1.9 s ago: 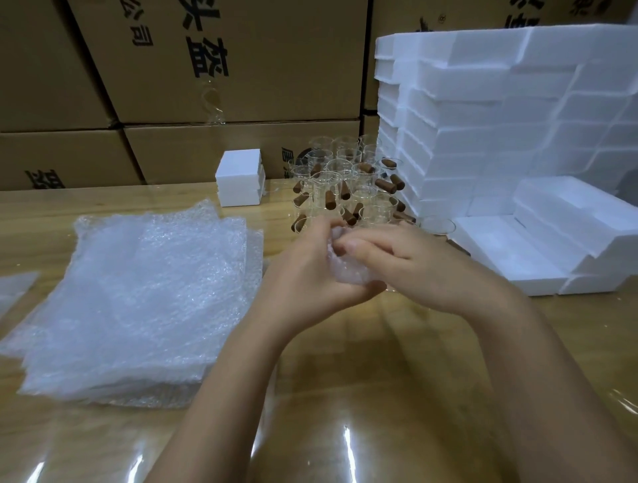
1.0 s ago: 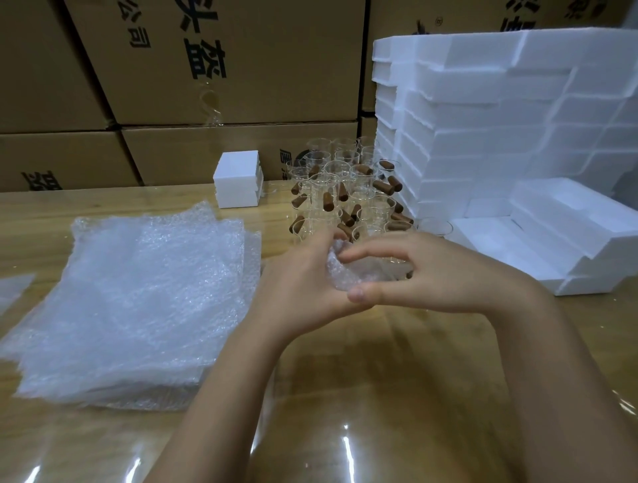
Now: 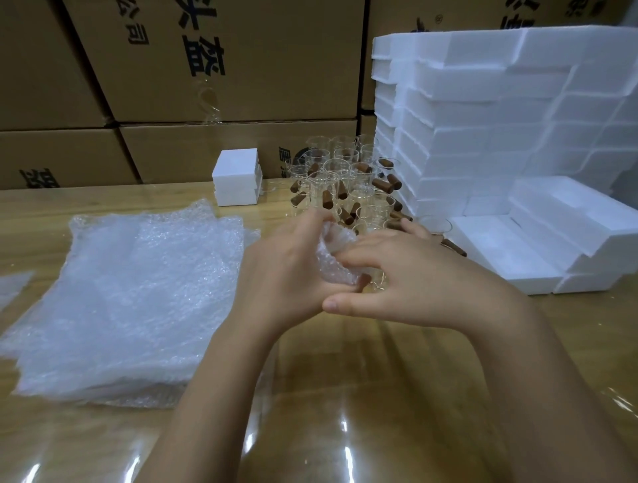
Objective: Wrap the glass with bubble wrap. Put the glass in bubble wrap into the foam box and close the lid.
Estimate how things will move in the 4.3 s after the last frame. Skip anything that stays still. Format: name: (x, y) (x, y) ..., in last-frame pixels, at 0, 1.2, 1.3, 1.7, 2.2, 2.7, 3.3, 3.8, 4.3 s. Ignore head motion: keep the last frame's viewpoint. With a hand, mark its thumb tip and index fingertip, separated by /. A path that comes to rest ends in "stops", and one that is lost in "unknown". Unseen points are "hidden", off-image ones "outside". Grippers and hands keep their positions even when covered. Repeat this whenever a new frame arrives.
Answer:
bubble-wrapped glass with wooden handle: (340, 257) (353, 291) (352, 292) (356, 292) (358, 292) (357, 290) (350, 232) (336, 232) (340, 286)
white foam box base: (500, 254) (500, 254) (500, 254) (500, 254) (500, 254) (495, 244) (448, 256) (368, 320) (367, 341)
left hand: (368, 282)/(336, 219) (365, 302)/(341, 256) (366, 302)/(343, 261) (369, 300)/(344, 259) (365, 281)/(349, 258) (365, 300)/(339, 250) (346, 238)/(322, 200) (337, 250)/(318, 204) (349, 296)/(332, 268)
right hand: (323, 302)/(346, 300) (363, 271)/(368, 289) (363, 272)/(370, 291) (375, 269)/(381, 282) (482, 241)/(475, 248) (507, 263)/(502, 257) (477, 257)/(454, 255) (406, 323)/(398, 315) (398, 363)/(396, 339)

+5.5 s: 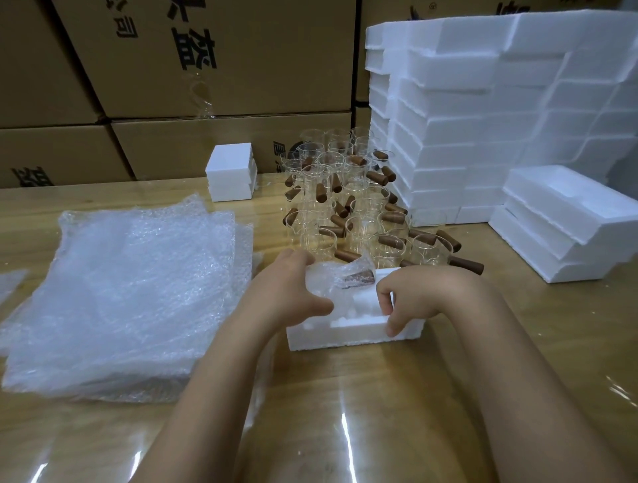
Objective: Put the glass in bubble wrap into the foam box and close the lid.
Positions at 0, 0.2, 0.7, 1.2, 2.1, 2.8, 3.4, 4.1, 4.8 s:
bubble-wrapped glass with wooden handle: (334, 286) (336, 288) (341, 292) (332, 292) (327, 297) (328, 297) (329, 296) (335, 294) (335, 294)
white foam box lid: (572, 201) (572, 201) (572, 201) (572, 201) (572, 201) (572, 201) (572, 201) (572, 201) (489, 159)
left hand: (330, 301)/(315, 249) (333, 302)/(320, 253) (339, 305)/(325, 254) (337, 304)/(325, 252) (305, 301)/(321, 289) (309, 300)/(320, 283) (304, 302)/(324, 282) (313, 287)/(321, 251) (271, 217)/(276, 208)
right hand: (383, 332)/(386, 315) (378, 330)/(383, 316) (363, 274)/(358, 275) (340, 276)/(329, 274) (347, 297)/(317, 290) (343, 301)/(309, 289) (343, 305)/(314, 286) (553, 200)/(551, 168) (510, 197)/(525, 154)

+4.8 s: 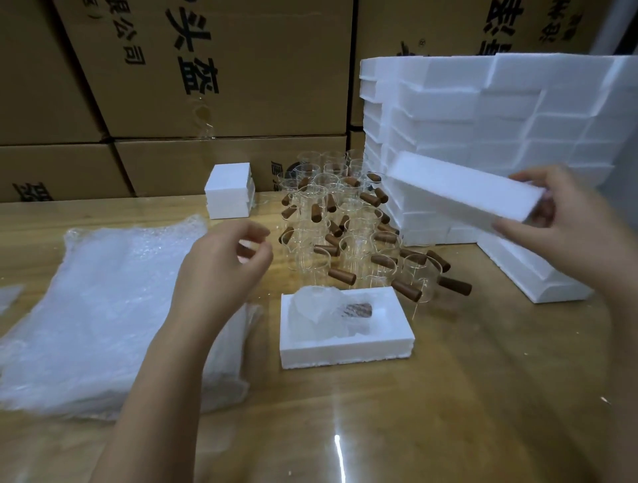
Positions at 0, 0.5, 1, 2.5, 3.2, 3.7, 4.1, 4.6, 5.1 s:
white foam box base: (346, 335) (346, 335) (346, 335) (346, 335) (346, 335) (346, 335) (346, 335) (346, 335) (346, 349)
white foam box lid: (467, 192) (357, 274) (348, 287) (347, 303) stops
left hand: (267, 238)/(272, 230) (308, 319)/(311, 226) (302, 323)/(304, 259) (301, 326)/(302, 274) (305, 328)/(304, 274) (303, 322)/(303, 271) (304, 323)/(304, 272) (303, 322)/(302, 272) (308, 283)/(282, 309)
right hand: (492, 223)/(504, 184) (412, 238)/(411, 241) (386, 297)/(372, 239) (387, 318)/(366, 271) (385, 317)/(365, 274) (385, 316)/(365, 274) (385, 318)/(365, 274) (384, 317)/(365, 275) (385, 272)/(395, 298)

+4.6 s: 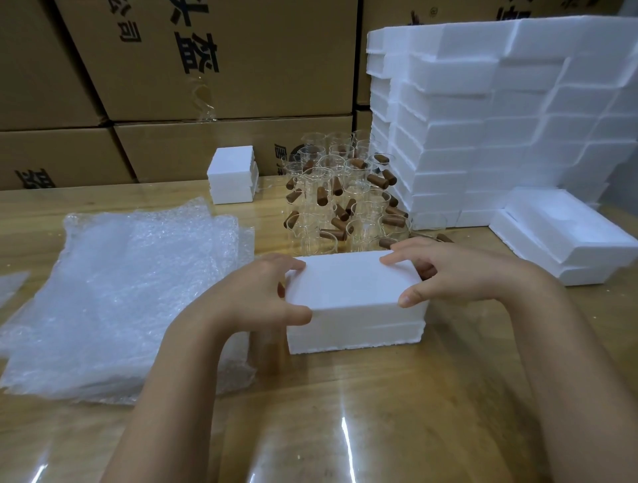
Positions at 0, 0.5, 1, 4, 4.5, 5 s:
left hand: (310, 306)/(309, 256) (315, 267)/(288, 294) (317, 270)/(301, 303) unknown
right hand: (394, 302)/(374, 259) (395, 256)/(404, 282) (389, 264)/(393, 292) unknown

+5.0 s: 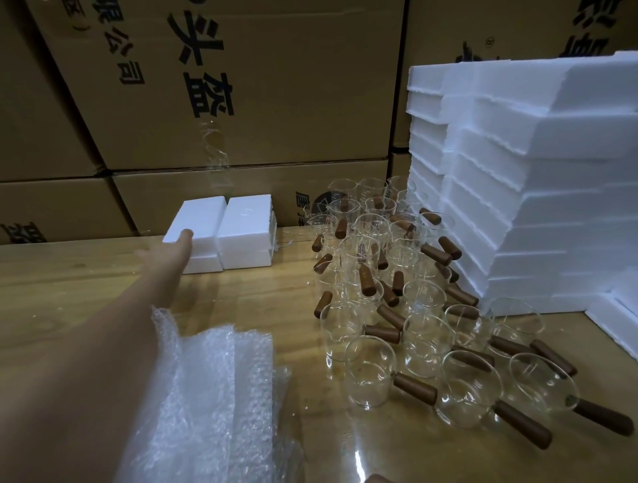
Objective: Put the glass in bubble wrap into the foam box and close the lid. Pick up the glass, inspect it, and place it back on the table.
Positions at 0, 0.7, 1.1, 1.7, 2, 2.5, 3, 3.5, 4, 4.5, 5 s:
clear glass with wooden handle: (361, 259) (361, 259) (361, 259) (361, 259) (361, 259) (361, 259) (361, 259) (361, 259) (361, 259) (358, 260) (379, 364)

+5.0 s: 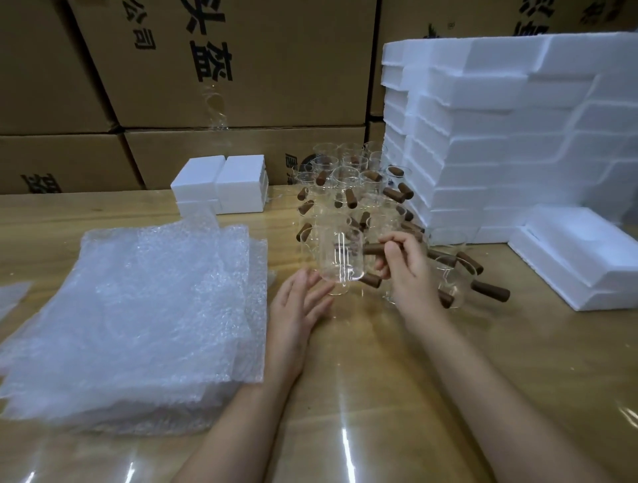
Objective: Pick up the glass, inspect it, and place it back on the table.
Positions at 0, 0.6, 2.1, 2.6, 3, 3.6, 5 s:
clear glass with wooden handle: (341, 255) (339, 268) (348, 274) (351, 274) (344, 279) (348, 275) (342, 273)
left hand: (309, 271)/(319, 266) (321, 283)/(318, 266) (342, 289)/(340, 278) (328, 285)/(330, 285) (340, 287)/(335, 280) (321, 281)/(332, 274) (316, 278)/(347, 282)
right hand: (388, 243)/(377, 241) (361, 269)/(353, 270) (378, 287)/(370, 281) (364, 293)/(354, 273) (366, 291)/(354, 277) (367, 300)/(345, 271) (352, 307)/(362, 273)

